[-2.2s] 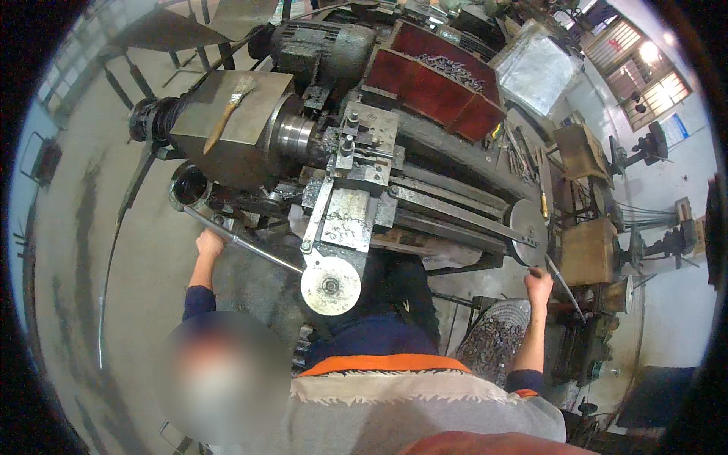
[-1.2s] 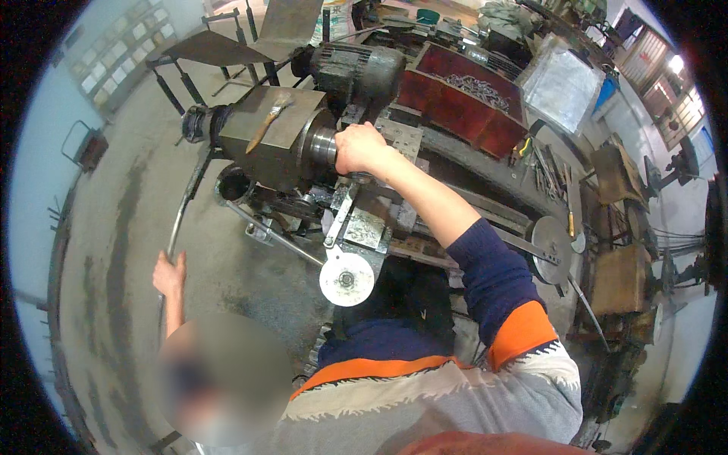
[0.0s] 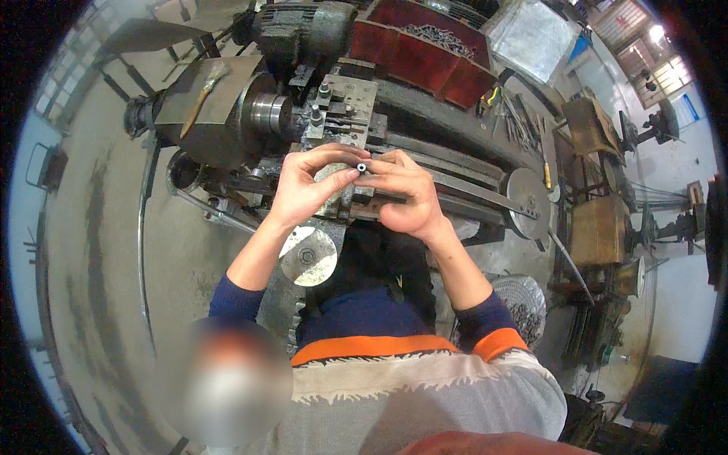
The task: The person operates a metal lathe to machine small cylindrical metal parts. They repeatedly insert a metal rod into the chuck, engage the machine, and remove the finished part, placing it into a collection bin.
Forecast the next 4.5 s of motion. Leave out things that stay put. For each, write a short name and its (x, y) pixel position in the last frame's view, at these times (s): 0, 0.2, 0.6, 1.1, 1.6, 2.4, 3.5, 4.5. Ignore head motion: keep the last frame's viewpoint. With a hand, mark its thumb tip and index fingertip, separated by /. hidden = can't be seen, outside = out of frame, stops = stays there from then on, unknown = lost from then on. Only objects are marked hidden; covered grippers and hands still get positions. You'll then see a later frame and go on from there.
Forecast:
long curved steel collet lever: (142, 233) (142, 233) (142, 233) (142, 233) (142, 233) (142, 233) (142, 233) (106, 242)
small cylindrical metal part: hidden hidden hidden hidden (497, 306) (447, 213) (317, 110) (335, 113)
left hand: (357, 174)/(364, 163) (342, 173)/(346, 161) (256, 184)/(255, 179) (248, 195)/(246, 191) (234, 192)/(229, 183) (341, 194)/(343, 173) (226, 161)/(219, 143) (105, 257)/(103, 256)
right hand: (382, 212)/(364, 180) (389, 209)/(370, 179) (438, 75)/(435, 44) (473, 270)/(481, 255) (503, 311)/(506, 307) (469, 254)/(467, 225) (320, 135)/(303, 125) (312, 124)/(307, 117)

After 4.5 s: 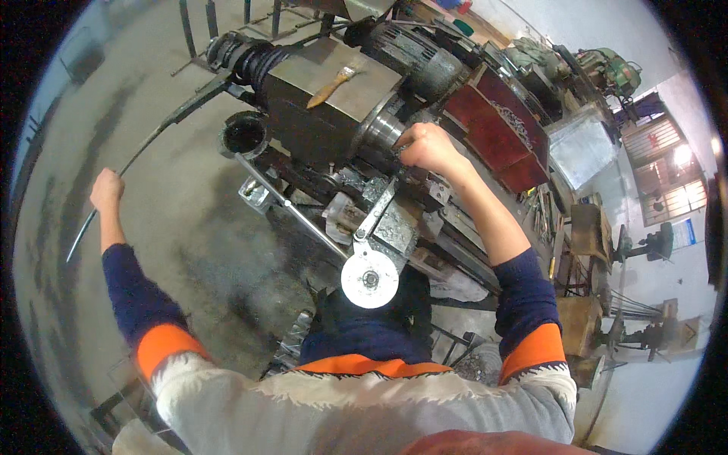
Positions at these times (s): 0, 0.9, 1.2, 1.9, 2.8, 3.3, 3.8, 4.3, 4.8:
long curved steel collet lever: (127, 165) (154, 160) stops
steel cross-slide lever with pale disc: (293, 212) (293, 212) (287, 206) (295, 217) (264, 254) (266, 261) (259, 270) stops
steel feed lever with grey disc: (554, 344) (554, 344) (545, 339) (525, 346) (531, 350) (525, 348) (545, 340) (553, 345) (553, 345)
lathe carriage with tool slide: (412, 191) (412, 191) (413, 170) (415, 169) (420, 181) (421, 183) (428, 185) (418, 192) (418, 192)
small cylindrical metal part: (398, 149) (373, 142) hidden hidden hidden hidden hidden hidden hidden
left hand: (113, 180)/(111, 179) (232, 187)/(232, 181) (229, 162)/(223, 160) (247, 152)/(234, 143) (190, 222)/(188, 218) (187, 230)/(180, 223) (177, 252)/(177, 254) (247, 188)/(239, 182) (248, 189)/(243, 184)
right hand: (408, 158)/(401, 149) (532, 286)/(536, 273) (538, 336)/(543, 333) (515, 353)/(519, 356) (526, 349)/(527, 355) (515, 357)/(516, 361) (537, 341)/(541, 344) (515, 341)/(527, 334) (537, 294)/(542, 285)

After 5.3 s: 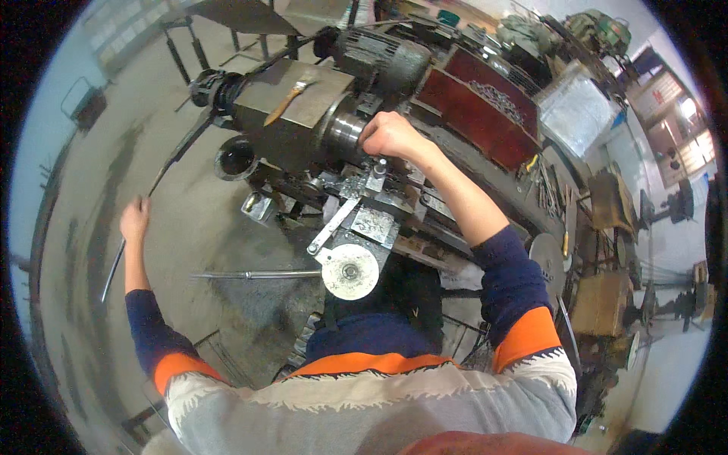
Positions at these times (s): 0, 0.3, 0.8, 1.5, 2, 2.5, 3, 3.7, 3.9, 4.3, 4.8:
long curved steel collet lever: (151, 191) (184, 214) (176, 228) (192, 185) (178, 205) (151, 172) (164, 180) stops
steel cross-slide lever with pale disc: (257, 274) (257, 274) (257, 274) (257, 274) (257, 274) (257, 274) (257, 274) (257, 277) (260, 270) (261, 266) (271, 252)
steel feed lever with grey disc: (570, 330) (570, 330) (570, 330) (570, 330) (570, 330) (570, 330) (570, 330) (555, 335) (544, 339) (541, 338) (559, 332)
lathe carriage with tool slide: (392, 191) (392, 191) (392, 191) (392, 191) (392, 191) (392, 191) (392, 191) (394, 177) (395, 173) (398, 172) (399, 166)
small cylindrical metal part: (364, 138) (363, 135) (377, 161) (364, 138) (367, 141) (374, 137) (366, 141) stops
left hand: (152, 195)/(144, 194) (195, 227)/(176, 222) (367, 153)/(383, 170) (215, 185)/(206, 171) (170, 236)/(164, 225) (149, 188)/(147, 181) (243, 198)/(245, 196) (196, 250)/(196, 249) (193, 239)/(193, 239) (193, 233)/(193, 229) (204, 212)/(202, 209)
right hand: (372, 146)/(368, 139) (369, 144)/(372, 140) (383, 194)/(370, 171) (376, 150)/(374, 143) (372, 153)/(370, 145) (393, 151)/(387, 138) (540, 262)/(542, 248) (550, 336)/(556, 334) (536, 346)/(542, 345) (534, 345)/(539, 345) (556, 332)/(560, 335)

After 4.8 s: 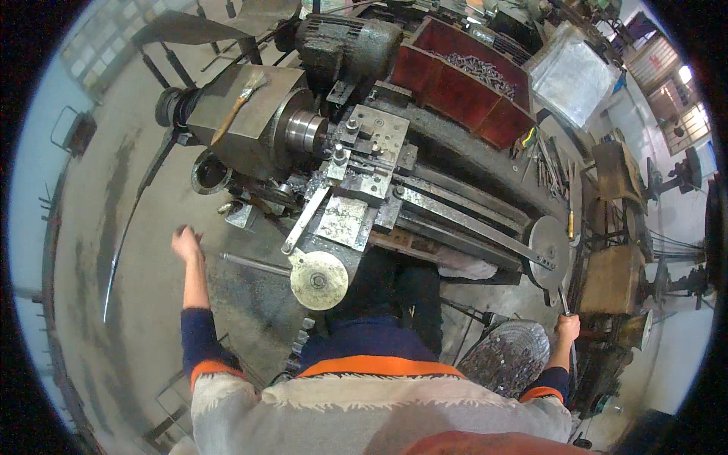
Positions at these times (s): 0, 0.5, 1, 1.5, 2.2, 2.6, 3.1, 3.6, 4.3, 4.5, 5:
long curved steel collet lever: (132, 212) (132, 212) (132, 212) (132, 212) (132, 212) (132, 212) (164, 216) (161, 216) (201, 205) (223, 231) (162, 210)
steel cross-slide lever with pale disc: (248, 263) (254, 232) stops
steel feed lever with grey disc: (566, 318) (550, 327) (577, 308) (583, 314) stops
small cylindrical metal part: (326, 136) (326, 136) (326, 136) (326, 136) (326, 136) (326, 136) (303, 124) (469, 83) hidden hidden hidden
left hand: (188, 227)/(186, 224) (212, 179)/(213, 176) (212, 179)/(212, 178) (216, 205)/(213, 209) (231, 219)/(224, 214) (168, 205)/(165, 197) (166, 246)/(149, 243) (170, 233)/(170, 231) (179, 240)/(182, 238) (180, 257)/(186, 255) (163, 222)/(160, 223)
right hand: (564, 318)/(568, 320) (546, 333)/(549, 338) (572, 303)/(577, 304) (533, 322)/(553, 317) (529, 306)/(538, 295) (429, 166)/(425, 141) (311, 151)/(314, 138) (462, 107)/(464, 94) (496, 338)/(504, 331) (512, 359)/(517, 358) (521, 350)/(525, 350)

